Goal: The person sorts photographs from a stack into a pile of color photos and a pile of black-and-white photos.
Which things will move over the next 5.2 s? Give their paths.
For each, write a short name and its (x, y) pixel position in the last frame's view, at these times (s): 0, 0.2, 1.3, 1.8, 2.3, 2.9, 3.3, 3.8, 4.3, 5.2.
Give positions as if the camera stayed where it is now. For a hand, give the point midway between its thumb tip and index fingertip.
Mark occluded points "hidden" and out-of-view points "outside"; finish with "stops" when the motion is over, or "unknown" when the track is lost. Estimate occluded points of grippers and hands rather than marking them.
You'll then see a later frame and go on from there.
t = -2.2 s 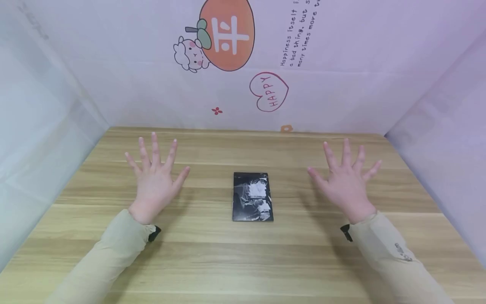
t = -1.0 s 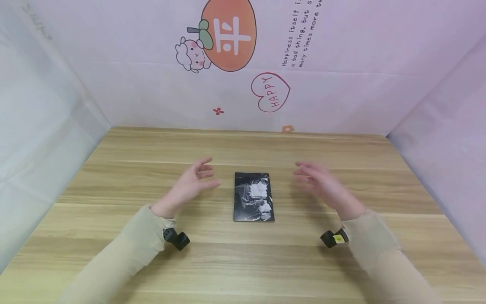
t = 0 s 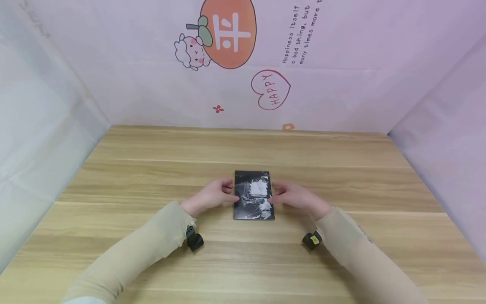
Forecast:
dark glossy black-and-white photo: (254, 195) (253, 195) (251, 183) (227, 172) (201, 170) (189, 180) (187, 185) stops
left hand: (241, 189) (242, 191) (238, 179) (215, 168) (191, 166) (182, 176) (182, 184) (182, 186) (183, 191) (185, 172)
right hand: (274, 192) (270, 195) (274, 177) (251, 168) (224, 167) (211, 177) (209, 183) (209, 184) (209, 185) (218, 175)

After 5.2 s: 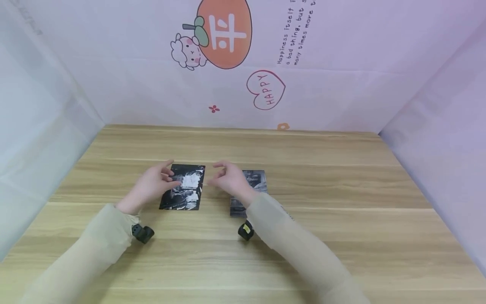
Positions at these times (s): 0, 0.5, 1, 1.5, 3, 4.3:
black-and-white group scene photo: (249, 193) (249, 193) (249, 193) (249, 193) (250, 194) (246, 177)
left hand: (181, 171) (199, 174) (222, 177) (237, 181) (238, 200) (234, 173)
right hand: (215, 174) (235, 177) (252, 184) (269, 180) (266, 190) (268, 171)

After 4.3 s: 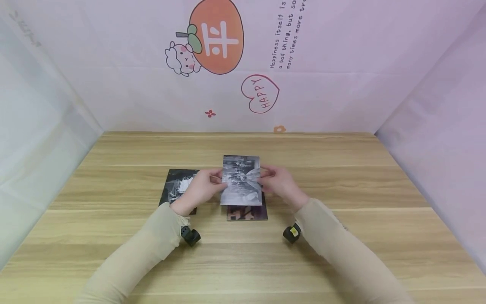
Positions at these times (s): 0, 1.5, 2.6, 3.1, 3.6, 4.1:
black-and-white group scene photo: (241, 180) (197, 186) (178, 191) stops
left hand: (230, 176) (185, 183) (167, 188) (169, 190) stops
right hand: (263, 173) (219, 176) (200, 183) stops

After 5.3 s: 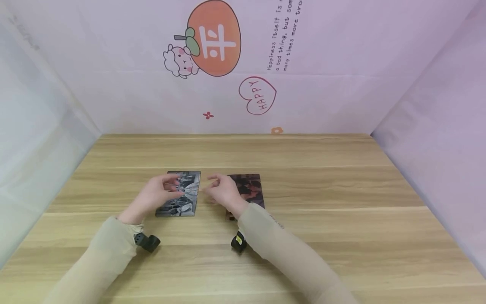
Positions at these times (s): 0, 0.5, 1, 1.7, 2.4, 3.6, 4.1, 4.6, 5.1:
reddish-brown color photo of people: (245, 197) (245, 197) (245, 197) (245, 198) (244, 198) (245, 197) (246, 193) (248, 189) (264, 187)
left hand: (186, 184) (206, 182) (225, 185) (234, 190) (234, 195) (236, 192) (234, 186) (234, 183) (251, 180)
right hand: (210, 184) (231, 182) (253, 184) (265, 188) (262, 191) (261, 188) (264, 182) (267, 179) (284, 176)

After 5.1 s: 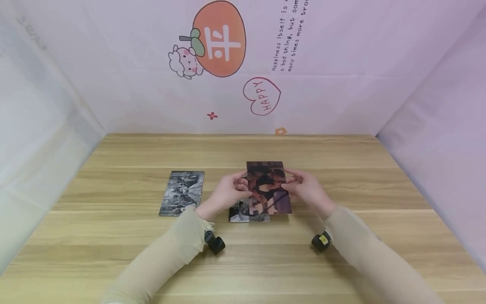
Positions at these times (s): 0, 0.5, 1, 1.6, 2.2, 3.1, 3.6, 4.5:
reddish-brown color photo of people: (268, 187) (294, 189) (306, 195) stops
left hand: (254, 181) (279, 184) (292, 187) (291, 190) (292, 191) (287, 188) (271, 188) (243, 188)
right hand: (288, 177) (313, 179) (324, 185) (324, 189) (326, 189) (313, 186) (294, 190) (272, 193)

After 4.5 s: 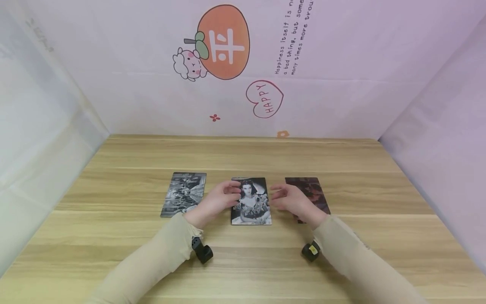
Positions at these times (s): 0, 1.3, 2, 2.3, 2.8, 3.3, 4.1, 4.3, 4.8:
black-and-white portrait photo of a woman: (251, 201) (250, 201) (251, 200) (250, 199) (249, 195) (247, 192) (225, 190) (214, 189) (196, 192)
left hand: (245, 190) (238, 195) (238, 194) (239, 193) (236, 191) (233, 187) (210, 185) (200, 184) (182, 188)
right hand: (274, 195) (268, 196) (268, 196) (270, 194) (271, 189) (270, 186) (248, 185) (238, 184) (219, 185)

